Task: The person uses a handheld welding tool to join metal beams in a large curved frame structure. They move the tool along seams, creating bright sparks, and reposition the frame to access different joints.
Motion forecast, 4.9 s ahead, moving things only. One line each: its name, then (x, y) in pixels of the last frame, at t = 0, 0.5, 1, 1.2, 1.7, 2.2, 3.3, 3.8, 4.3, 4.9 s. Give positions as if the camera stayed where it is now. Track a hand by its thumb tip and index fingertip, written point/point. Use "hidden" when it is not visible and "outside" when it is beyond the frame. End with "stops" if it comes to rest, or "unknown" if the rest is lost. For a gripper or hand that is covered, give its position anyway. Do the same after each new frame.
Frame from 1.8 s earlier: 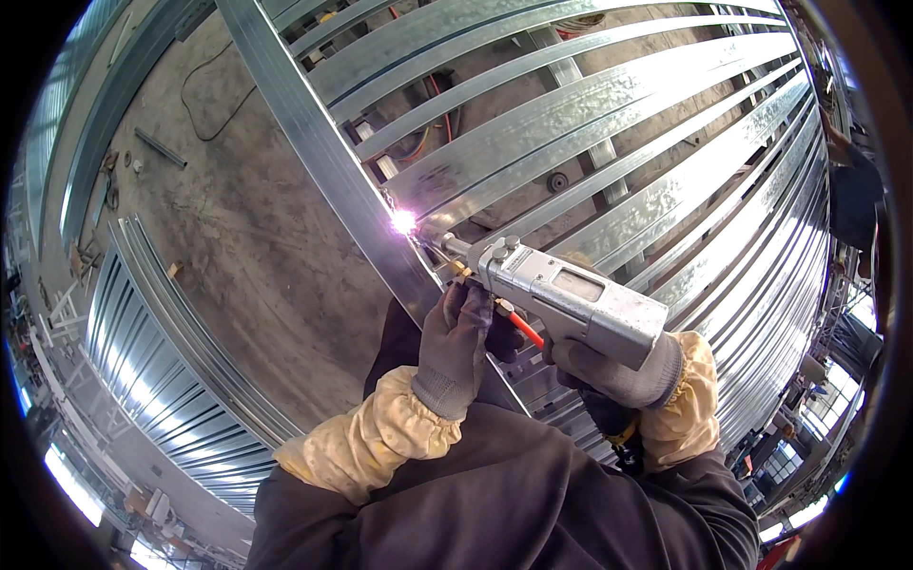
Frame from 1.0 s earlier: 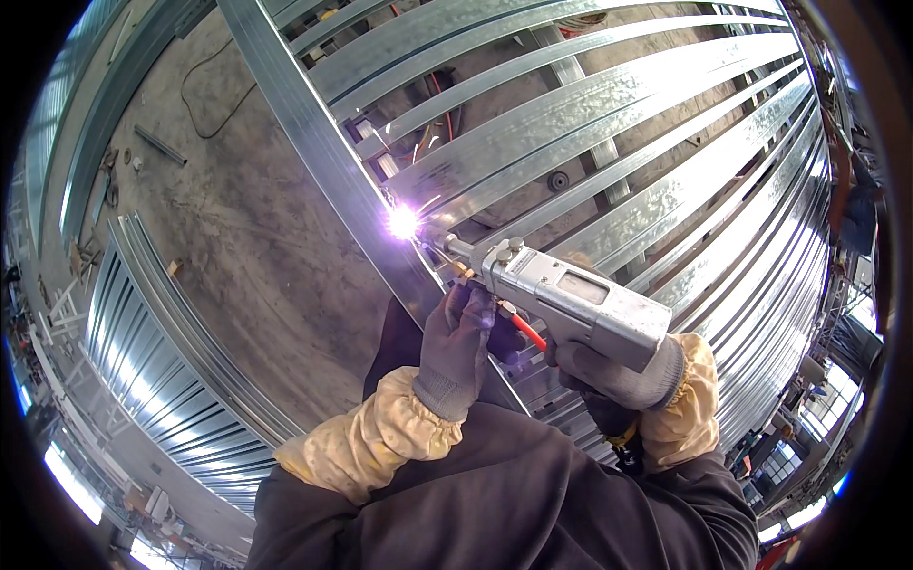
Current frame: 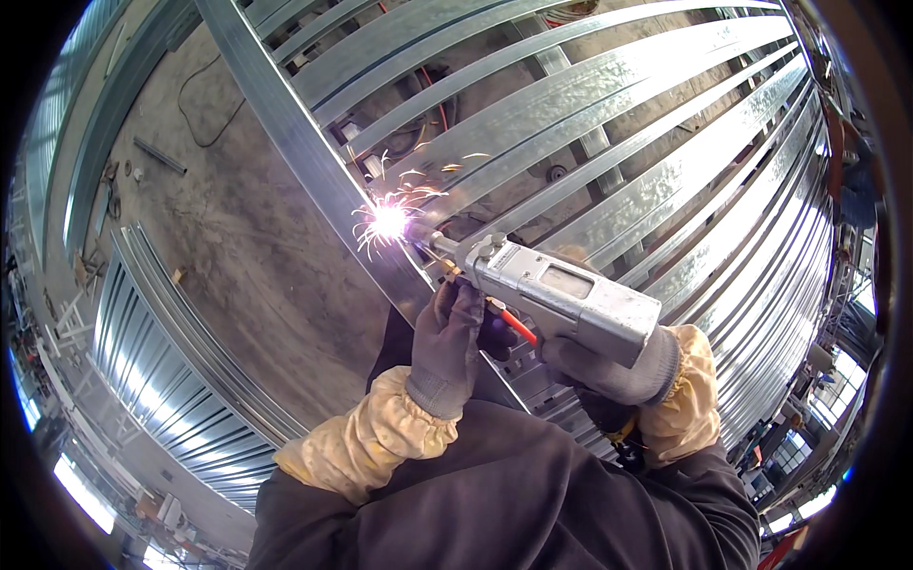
silver handheld laser welding gun: (556, 295) (555, 293) (556, 296) (557, 298) (553, 301) (558, 305) (577, 309) (571, 303) (568, 303) (562, 301)
left hand: (468, 284)/(484, 285) (465, 281)/(485, 283) (463, 284)/(482, 280) (470, 287)/(488, 284) (466, 288)/(486, 285) (466, 287)/(488, 286) (483, 298)/(500, 290) (478, 295)/(497, 291) (475, 294)/(491, 291) (471, 293)/(488, 291)
right hand: (559, 353)/(533, 288) (553, 358)/(527, 284) (554, 357)/(530, 277) (553, 361)/(532, 287) (549, 365)/(525, 295) (549, 376)/(530, 306) (568, 372)/(549, 307) (568, 367)/(545, 305) (561, 366)/(541, 304) (558, 362)/(539, 289)

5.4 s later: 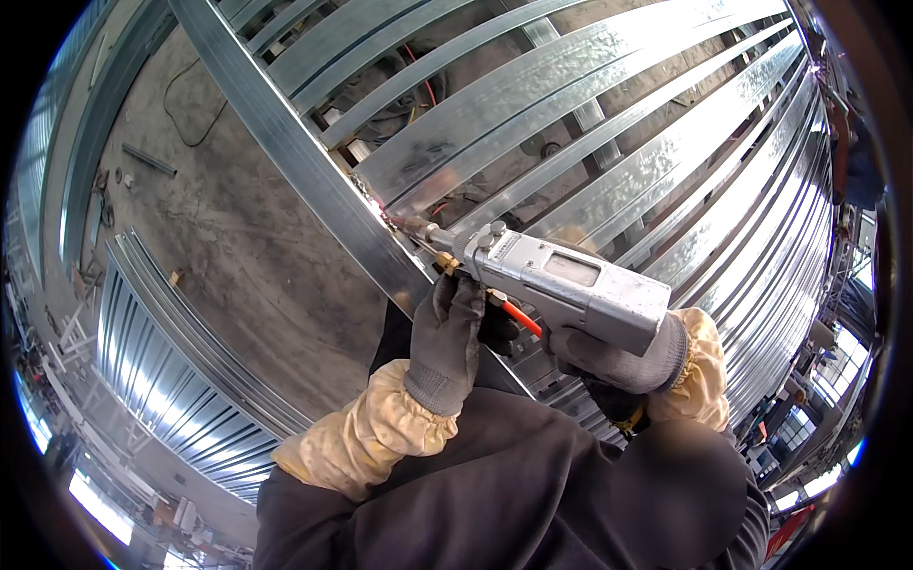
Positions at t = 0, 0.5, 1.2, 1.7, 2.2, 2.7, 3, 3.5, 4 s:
silver handheld laser welding gun: (565, 282) (570, 283) (542, 272) (549, 275) (545, 275) (538, 288) (531, 300) (519, 310) (519, 317)
left hand: (469, 283)/(482, 276) (467, 281)/(485, 276) (470, 289)/(467, 262) (459, 274)/(474, 263) (457, 271)/(473, 261) (454, 272)/(470, 254) (453, 280)/(473, 261) (443, 276)/(475, 269) (445, 275)/(474, 272)
right hand: (560, 348)/(537, 273) (564, 346)/(540, 268) (545, 335)/(520, 250) (551, 344)/(527, 254) (548, 344)/(524, 256) (534, 355)/(518, 267) (528, 369)/(513, 263) (504, 379)/(501, 280) (501, 384)/(499, 278)

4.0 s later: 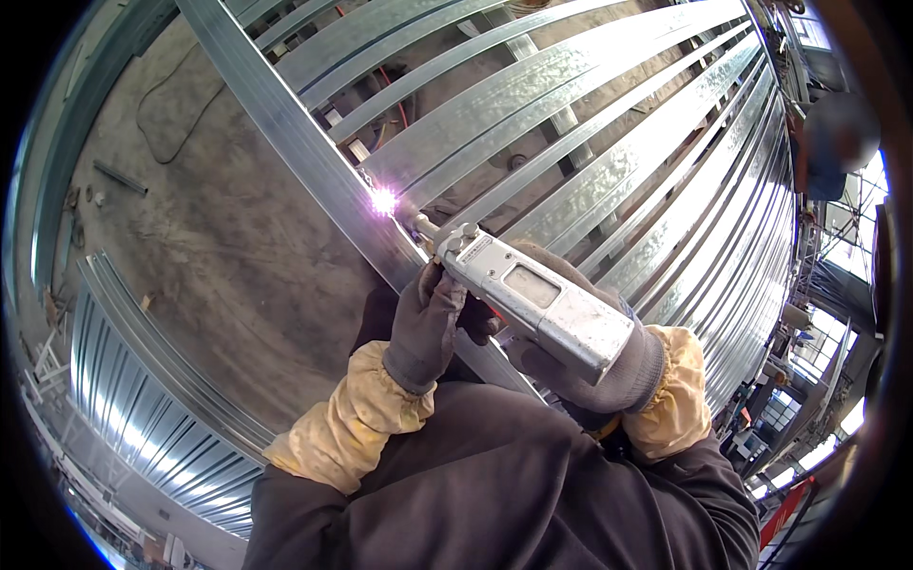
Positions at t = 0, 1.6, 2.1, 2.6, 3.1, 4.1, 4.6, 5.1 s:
silver handheld laser welding gun: (526, 292) (657, 486) (277, 117) (324, 66) (336, 51) (339, 51) stops
left hand: (449, 263)/(474, 261) (331, 430)/(445, 343) (95, 150)/(137, 109) outside/(202, 18) outside/(220, 4) outside stops
right hand: (523, 351)/(514, 249) (658, 483)/(673, 420) (160, 98)/(254, 88) (268, 12)/(302, 30) outside/(329, 21) outside/(326, 16) outside/(332, 17) outside/(322, 17)

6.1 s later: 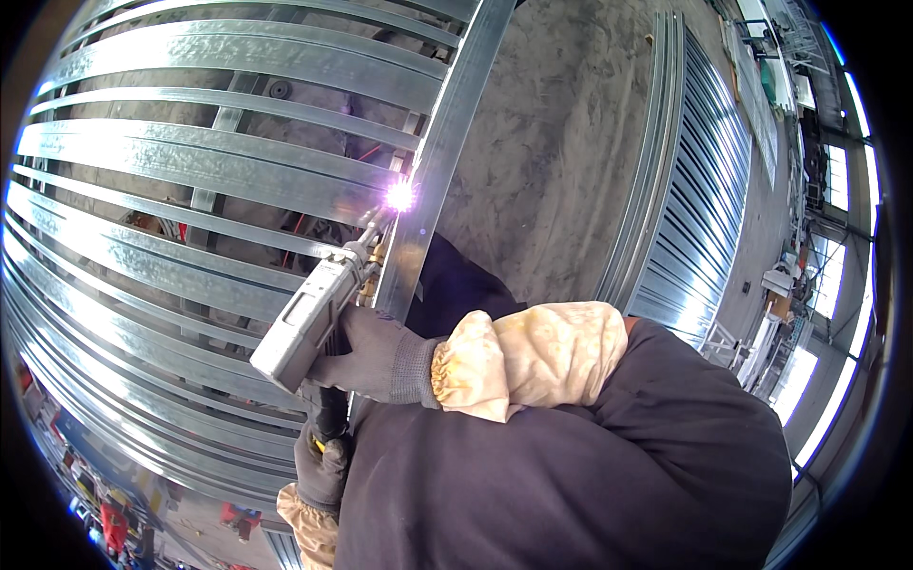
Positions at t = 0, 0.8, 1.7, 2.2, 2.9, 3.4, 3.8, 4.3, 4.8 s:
silver handheld laser welding gun: (312, 313) (313, 314) (329, 318) (337, 319) (334, 321) (335, 320) stops
left hand: (334, 452)/(331, 420) (337, 455)/(334, 421) (356, 449)/(338, 424) (363, 445)/(336, 428) stops
right hand: (308, 372)/(306, 342) (311, 373)/(306, 344) (328, 372)/(320, 337) (336, 375)/(322, 340) (333, 375)/(322, 348) (334, 376)/(319, 345) (334, 377)/(319, 347) (333, 377)/(320, 342) (331, 369)/(321, 336)

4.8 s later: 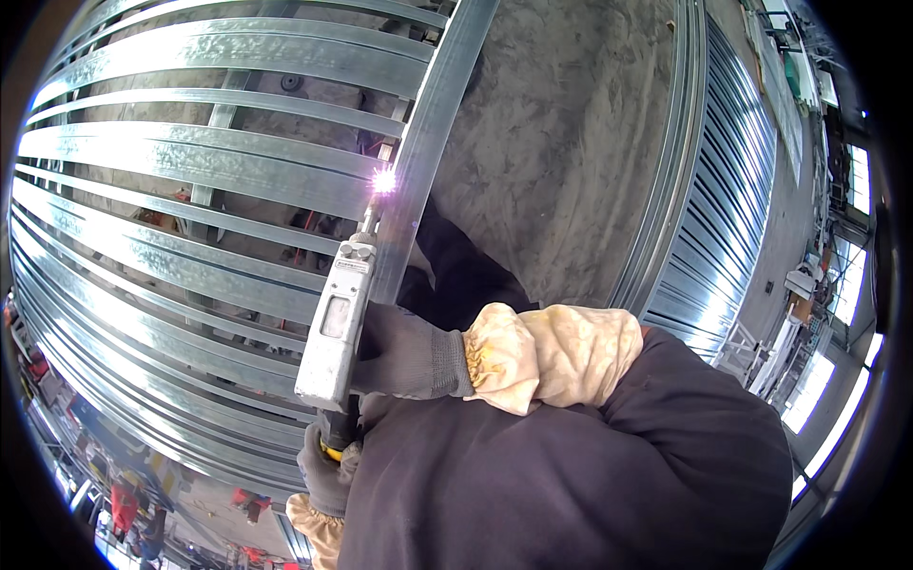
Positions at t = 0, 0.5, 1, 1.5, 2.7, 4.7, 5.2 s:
silver handheld laser welding gun: (338, 315) (335, 314) (332, 311) (330, 312) (331, 313) hidden (357, 14)
left hand: (361, 447)/(333, 429) (357, 446)/(335, 426) (354, 447)/(336, 423) (356, 450)/(338, 427) (355, 451)/(343, 429) (343, 371)/(345, 406) (352, 384)/(352, 413)

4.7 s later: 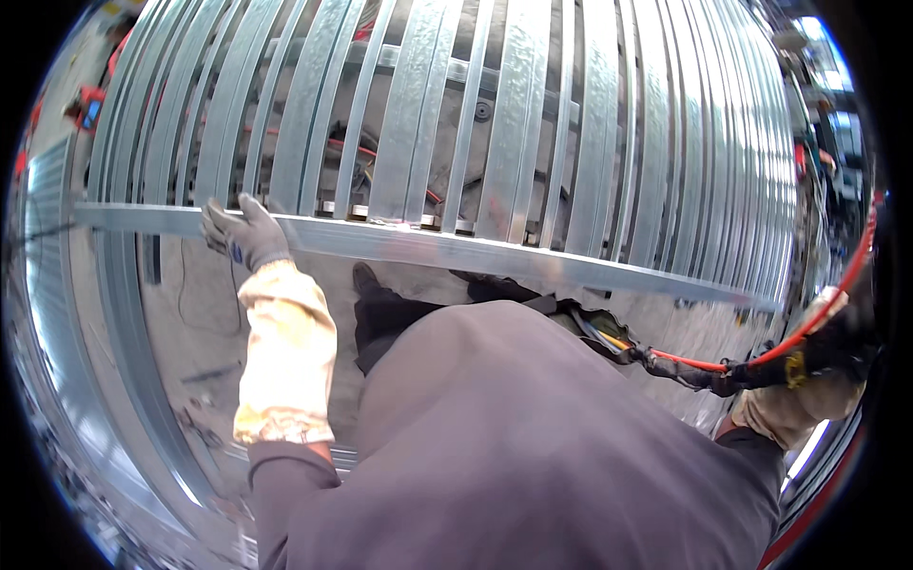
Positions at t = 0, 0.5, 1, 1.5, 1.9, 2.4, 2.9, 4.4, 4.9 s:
silver handheld laser welding gun: hidden (543, 179) (526, 179) (520, 183) stops

